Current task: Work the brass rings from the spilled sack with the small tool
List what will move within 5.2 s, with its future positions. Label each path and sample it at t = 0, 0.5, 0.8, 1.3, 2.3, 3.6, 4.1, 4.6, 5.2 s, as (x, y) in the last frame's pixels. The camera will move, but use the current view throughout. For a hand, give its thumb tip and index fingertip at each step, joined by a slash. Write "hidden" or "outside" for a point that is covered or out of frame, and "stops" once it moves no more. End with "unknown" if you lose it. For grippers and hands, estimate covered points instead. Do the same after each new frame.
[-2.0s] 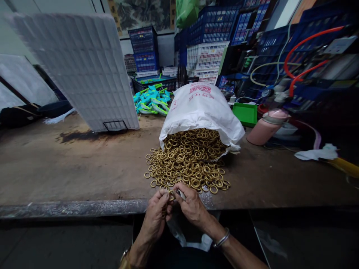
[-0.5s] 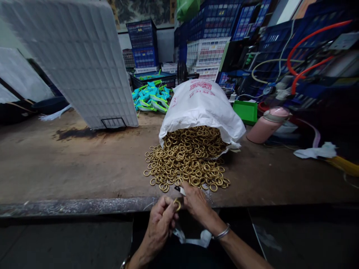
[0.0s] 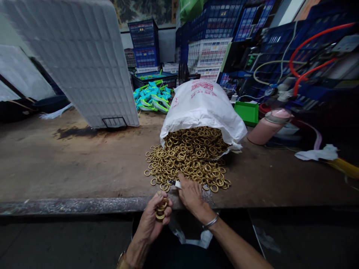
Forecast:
small white-handled blade tool: (177, 184) (180, 187) (183, 188) (186, 183) (178, 194) (213, 193) (205, 190) (197, 198) (196, 197)
bunch of brass rings: (161, 210) (165, 207) hidden hidden hidden (184, 215) hidden hidden hidden
brass ring: hidden hidden hidden hidden hidden hidden (192, 197) (185, 196) (184, 196)
left hand: (163, 194)/(166, 196) (168, 190)/(169, 191) (174, 189)/(174, 193) (175, 188)/(177, 195) (175, 191)/(174, 197) (193, 201)/(190, 203) (189, 202)/(193, 198) (187, 200)/(191, 204) (187, 196)/(187, 204)
right hand: (183, 188)/(179, 181) (184, 190)/(178, 185) (177, 185)/(177, 188) (177, 181)/(179, 191) (180, 198)/(176, 194) (220, 194)/(215, 192) (194, 191)/(197, 198) (188, 193)/(191, 201) (186, 191)/(188, 200)

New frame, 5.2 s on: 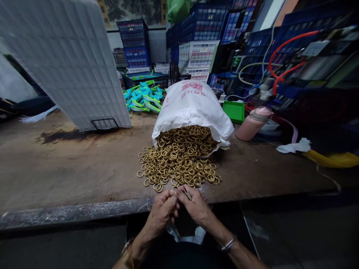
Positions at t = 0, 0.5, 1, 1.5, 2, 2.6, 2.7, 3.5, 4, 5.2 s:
small white-handled blade tool: (188, 194) (190, 189) (180, 200) (174, 182) (169, 183) (169, 183) (173, 179) (179, 179) (180, 180) (185, 181)
bunch of brass rings: hidden hidden hidden (164, 221) (155, 213) (157, 211) hidden hidden hidden hidden
brass ring: (176, 194) (179, 195) (175, 199) (169, 202) hidden hidden hidden hidden hidden hidden
brass ring: hidden hidden hidden hidden hidden hidden hidden (170, 183) (170, 184) (176, 189)
left hand: (179, 194)/(179, 202) (179, 195)/(179, 203) (178, 197)/(176, 203) (168, 199)/(170, 207) (158, 194)/(163, 195) (162, 193)/(163, 193) (164, 190)/(164, 188) (171, 179)/(171, 182) (169, 178)/(169, 184) (177, 186)/(175, 191)
right hand: (178, 190)/(180, 199) (182, 186)/(183, 197) (186, 202)/(179, 199) (183, 186)/(177, 181) (177, 183)/(174, 181) (179, 183)/(175, 181) (178, 181)/(175, 181) (170, 180)/(173, 184) (171, 178)/(173, 185) (176, 181)/(179, 187)

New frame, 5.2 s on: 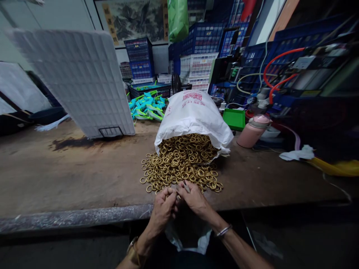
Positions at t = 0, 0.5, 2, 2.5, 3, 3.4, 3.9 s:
small white-handled blade tool: (186, 188) (186, 187) (182, 200) (184, 197) (191, 195) (190, 197) (189, 198)
left hand: (178, 192)/(177, 197) (177, 192)/(177, 199) (187, 226)/(186, 236) unknown
right hand: (177, 187)/(181, 193) (177, 185)/(177, 192) (185, 202)/(182, 197) (190, 201)/(184, 197) (185, 192)/(185, 197) (182, 194)/(183, 200) (180, 194)/(182, 202)

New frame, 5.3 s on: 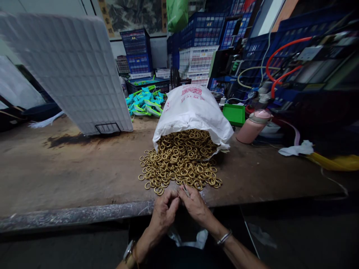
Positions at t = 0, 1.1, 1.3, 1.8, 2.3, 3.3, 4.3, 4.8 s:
small white-handled blade tool: (186, 191) (187, 189) (185, 190) (183, 192) (188, 185) (178, 183) (168, 189) (167, 189)
brass ring: (176, 195) (178, 195) (176, 195) (174, 194) (175, 194) (169, 187) (163, 188) (162, 188)
left hand: (178, 199)/(181, 203) (179, 194)/(180, 198) (178, 194)/(178, 198) (174, 192)/(173, 193) (173, 192)/(173, 191) (168, 187)/(169, 196) (162, 184)/(163, 190) (162, 183)/(162, 189)
right hand: (178, 188)/(180, 197) (179, 186)/(182, 196) (177, 187)/(178, 195) (176, 190)/(174, 191) (175, 186)/(176, 191) (168, 181)/(173, 190) (171, 190)/(168, 191) (171, 188)/(169, 189)

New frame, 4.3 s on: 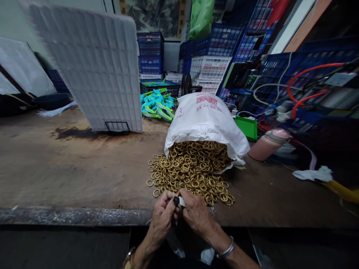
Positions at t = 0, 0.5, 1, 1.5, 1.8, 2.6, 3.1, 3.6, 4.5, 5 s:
small white-handled blade tool: (179, 201) (179, 200) (179, 200) (187, 185) (180, 168) (181, 164) (186, 188) (190, 205) (187, 225) (195, 211)
brass ring: (176, 200) (175, 199) (175, 200) (180, 198) (173, 199) hidden hidden hidden hidden (181, 253)
brass ring: hidden hidden hidden hidden hidden hidden (177, 195) (180, 209) (184, 224) (188, 234)
left hand: (179, 197)/(176, 202) (178, 196)/(176, 201) (177, 196)/(175, 204) (177, 199)/(177, 206) (171, 196)/(172, 202) (166, 185)/(166, 188) (175, 198)/(180, 193) (182, 211)/(182, 219) (187, 228)/(184, 236) (186, 225)/(190, 235)
right hand: (183, 203)/(179, 203) (183, 200)/(180, 200) (182, 199)/(181, 202) (193, 189)/(187, 186) (185, 171)/(180, 167) (180, 166)/(180, 168) (178, 195)/(179, 197) (180, 203)/(185, 212) (192, 225)/(186, 223) (202, 212)/(196, 208)

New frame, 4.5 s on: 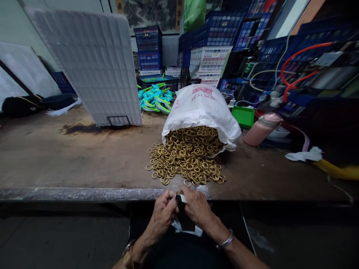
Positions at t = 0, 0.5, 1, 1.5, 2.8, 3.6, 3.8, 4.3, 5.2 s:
small white-handled blade tool: (181, 198) (189, 188) (190, 184) (198, 184) (188, 192) (166, 180) (170, 178) (188, 180) (186, 190)
brass ring: hidden (173, 216) (172, 203) hidden hidden (154, 214) (156, 208) hidden hidden
brass ring: (177, 196) (180, 202) (175, 198) hidden hidden (154, 210) (157, 205) hidden hidden
brass ring: hidden hidden hidden (186, 188) (184, 193) (156, 201) (158, 201) hidden hidden
left hand: (178, 196)/(176, 203) (179, 195)/(182, 204) (176, 186)/(177, 192) (186, 187)/(184, 193) (189, 193)/(186, 201) (155, 193)/(158, 196) (160, 189)/(160, 195) (180, 190)/(181, 187) (181, 184)/(181, 191)
right hand: (185, 198)/(180, 197) (195, 189)/(190, 186) (193, 186)/(190, 186) (188, 185)/(191, 191) (195, 196)/(188, 194) (171, 182)/(169, 180) (173, 180)/(171, 178) (179, 183)/(178, 184) (185, 190)/(183, 193)

